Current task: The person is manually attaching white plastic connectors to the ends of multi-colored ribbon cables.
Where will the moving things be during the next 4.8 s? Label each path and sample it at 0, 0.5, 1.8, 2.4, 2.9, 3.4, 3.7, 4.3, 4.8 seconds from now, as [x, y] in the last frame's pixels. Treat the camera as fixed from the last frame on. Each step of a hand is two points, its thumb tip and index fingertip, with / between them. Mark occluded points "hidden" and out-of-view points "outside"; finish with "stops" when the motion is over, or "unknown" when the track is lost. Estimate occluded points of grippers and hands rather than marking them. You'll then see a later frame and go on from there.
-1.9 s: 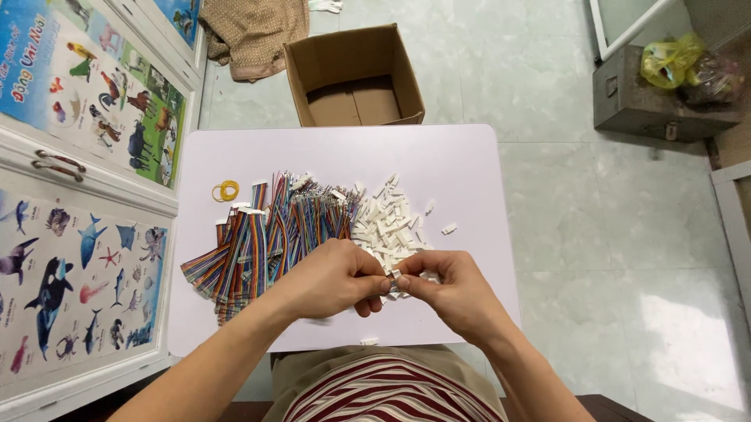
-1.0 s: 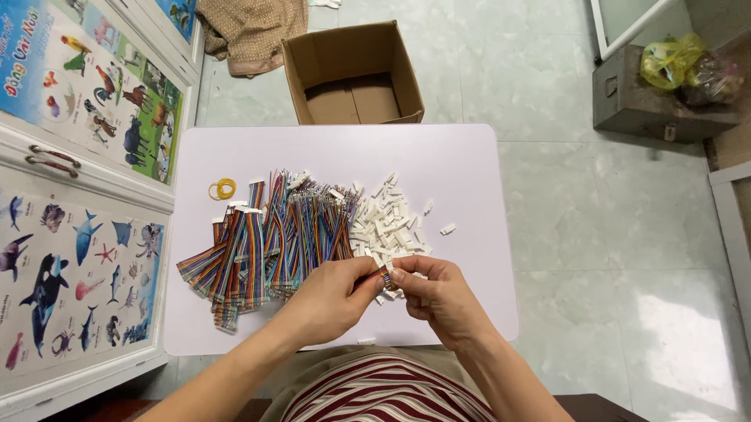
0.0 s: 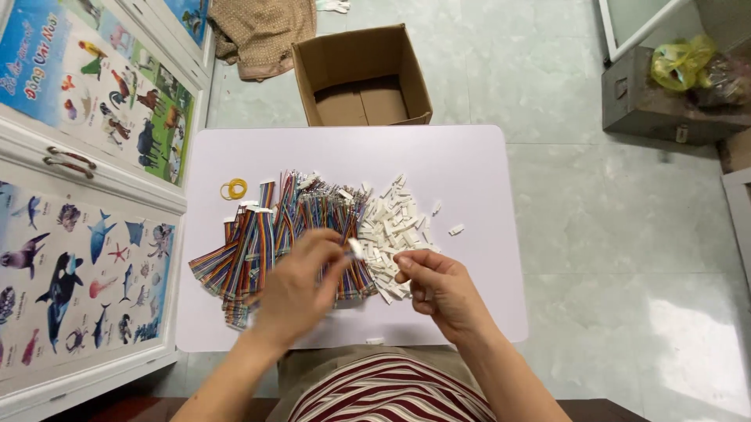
rainbow ribbon cable: hidden hidden [382, 257] [378, 231] [374, 239] [381, 242] [377, 252] [376, 304] [378, 305]
left hand: [344, 262]/[336, 259] [329, 299]/[316, 269] [317, 250]/[369, 258] [400, 281]/[414, 271] [387, 254]/[398, 265] [376, 220]/[390, 227] [367, 195]/[385, 197] [406, 264]/[410, 272] [408, 267]/[415, 277]
right hand: [401, 261]/[397, 266] [398, 270]/[390, 279] [413, 297]/[411, 315] [406, 285]/[405, 301] [396, 294]/[398, 310] [405, 295]/[405, 310] [404, 307]/[397, 316] [418, 242]/[403, 255] [410, 250]/[400, 254]

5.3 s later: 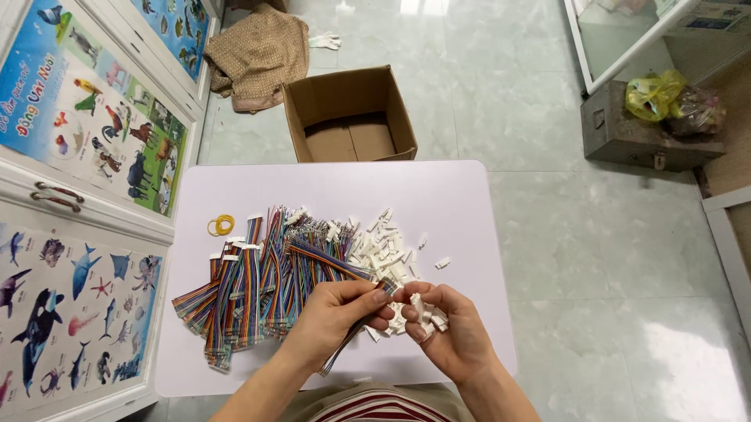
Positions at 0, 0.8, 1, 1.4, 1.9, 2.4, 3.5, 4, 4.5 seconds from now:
rainbow ribbon cable: [353, 331] [358, 339] [355, 337] [355, 352] [335, 349] [330, 350] [329, 347] [328, 348] [320, 346]
handful of white plastic connectors: [427, 318] [425, 331] [422, 334] [414, 325] [427, 316] [429, 317] [431, 315] [430, 316] [418, 318]
left hand: [379, 291]/[392, 296] [389, 311]/[398, 317] [386, 305]/[397, 309] [396, 332]/[400, 344] [380, 329]/[381, 343] [380, 332]/[381, 345] [381, 329]/[379, 341] [380, 328]/[379, 340] [380, 334]/[371, 346]
right hand: [429, 290]/[408, 285] [410, 308]/[403, 297] [406, 319]/[397, 298] [399, 303]/[388, 299] [406, 318]/[402, 316] [408, 318]/[403, 317] [405, 316]/[399, 315] [403, 318]/[399, 314] [387, 323]/[389, 323]

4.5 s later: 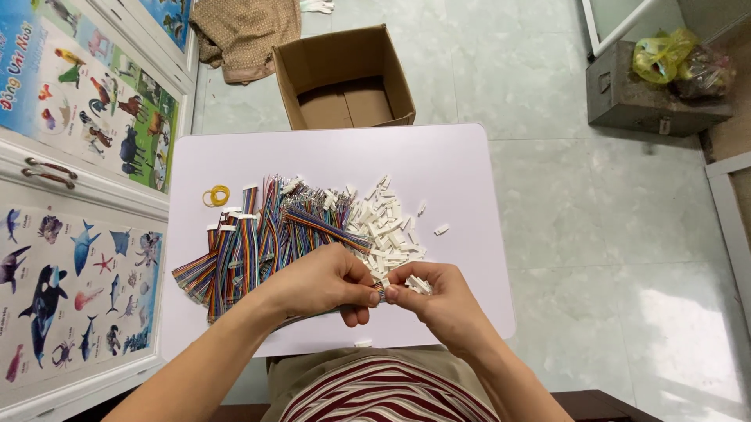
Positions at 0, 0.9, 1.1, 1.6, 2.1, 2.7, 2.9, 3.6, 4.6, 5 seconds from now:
rainbow ribbon cable: [319, 313] [357, 297] [362, 280] [356, 280] [371, 277] [364, 284] [331, 279] [244, 266] hidden hidden
rainbow ribbon cable: [327, 229] [327, 229] [327, 229] [327, 229] [327, 229] [327, 229] [327, 229] [323, 227] [350, 239] [421, 224]
left hand: [378, 300]/[370, 313] [366, 279]/[370, 295] [368, 289]/[355, 304] [367, 285]/[357, 297] [370, 281]/[359, 288] [368, 288]/[357, 297] [330, 279]/[329, 285] [253, 275]/[234, 286] [349, 253]/[371, 256] [225, 240]/[196, 246]
right hand: [386, 290]/[387, 290] [384, 274]/[381, 274] [389, 273]/[386, 271] [383, 273]/[379, 271] [394, 273]/[391, 272] [382, 280]/[383, 282] [373, 274]/[375, 288] [353, 251]/[357, 238] [373, 282]/[357, 302] [423, 258]/[412, 268]

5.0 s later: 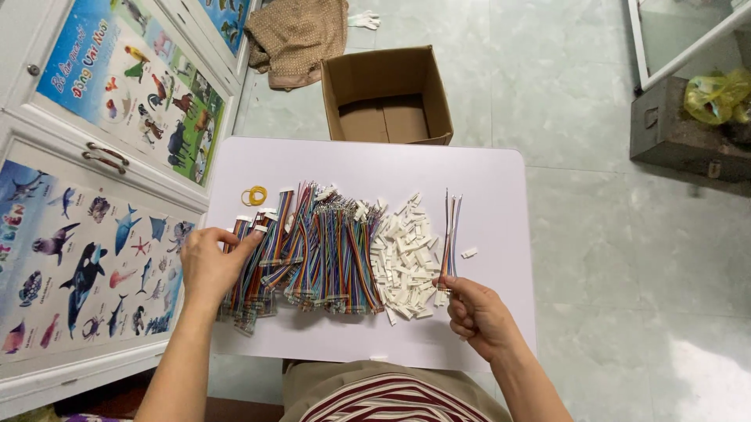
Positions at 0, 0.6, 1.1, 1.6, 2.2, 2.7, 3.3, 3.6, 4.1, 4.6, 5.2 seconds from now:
rainbow ribbon cable: [449, 244] [467, 256] [477, 254] [469, 254] [453, 300] [449, 326] [449, 301] [451, 272] [439, 279] [434, 295] [440, 349]
bunch of ribbon cables with white connectors: [246, 270] [240, 264] [238, 260] [212, 276] [278, 183] [328, 192] [424, 138] stops
left hand: [255, 236]/[226, 239] [233, 283]/[227, 285] [256, 281]/[218, 249] [231, 281]/[220, 284] [274, 207]/[266, 189] [314, 201]/[320, 179] [399, 280]/[397, 272] [442, 313]/[447, 318] [437, 265]/[447, 272] [422, 235]/[435, 241] [453, 299]/[459, 305]
right hand: [447, 278]/[434, 286] [467, 285]/[455, 291] [472, 285]/[460, 289] [465, 288]/[452, 294] [450, 335]/[441, 345] [442, 359]/[437, 366] [442, 335]/[432, 341] [445, 315]/[438, 328] [436, 325]/[434, 339] [425, 347]/[418, 358] [467, 277]/[443, 282]

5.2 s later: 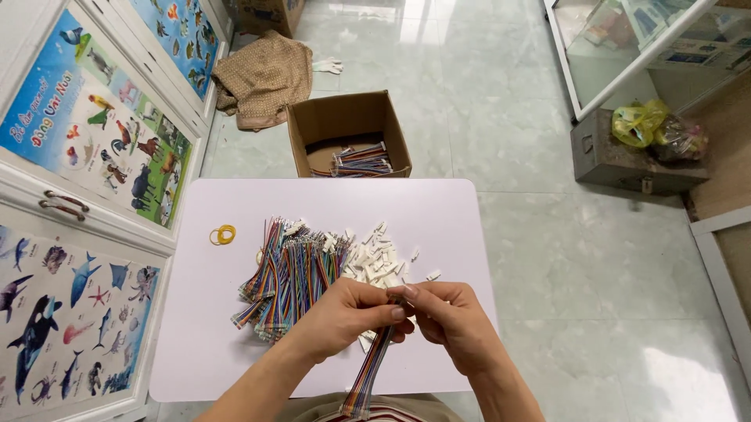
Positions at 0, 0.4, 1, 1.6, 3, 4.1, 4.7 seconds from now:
rainbow ribbon cable: [374, 355] [397, 300] [393, 321] [350, 375] [346, 363] [328, 349] [328, 347]
handful of white plastic connectors: hidden hidden [425, 329] [402, 318] hidden hidden hidden
left hand: [398, 309]/[406, 316] [401, 301]/[410, 303] [387, 324]/[399, 326] [380, 335]/[393, 336] [382, 332]/[392, 336] [382, 330]/[385, 341] [380, 331]/[384, 340]
right hand: [410, 288]/[392, 296] [407, 283]/[398, 288] [420, 303]/[409, 305] [401, 296]/[390, 285] [386, 309]/[379, 317] [407, 320]/[392, 314] [404, 321]/[390, 315]

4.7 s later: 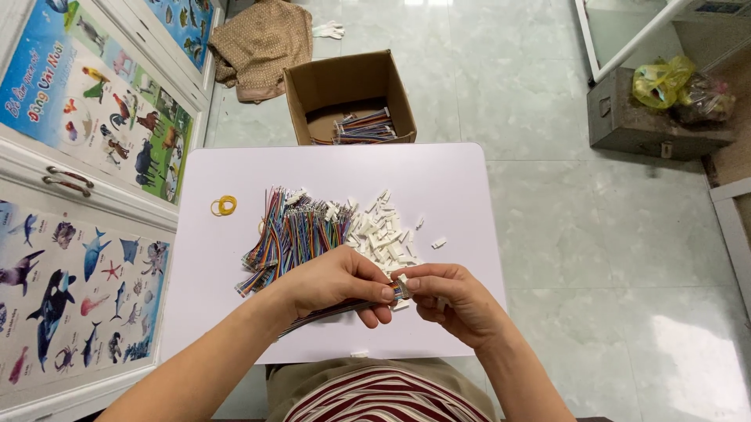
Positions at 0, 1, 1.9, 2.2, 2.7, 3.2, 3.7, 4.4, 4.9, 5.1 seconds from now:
rainbow ribbon cable: [337, 308] [337, 307] [334, 310] [333, 311] [317, 320] [381, 290] [378, 278] [355, 294] [235, 291] [240, 288]
left hand: [388, 291]/[392, 301] [389, 292]/[393, 300] [387, 297]/[389, 305] [386, 297]/[387, 306] [385, 304]/[380, 315] [383, 293]/[379, 309] [387, 282]/[375, 296] [363, 297]/[359, 305] [213, 252]/[210, 248] [234, 250]/[223, 240]
right hand: [412, 283]/[398, 278] [414, 284]/[399, 281] [408, 288]/[397, 284] [402, 292]/[395, 287] [390, 298]/[388, 298] [391, 287]/[389, 287] [399, 276]/[395, 275] [372, 291]/[372, 291] [371, 290]/[377, 296] [346, 308]/[358, 302]

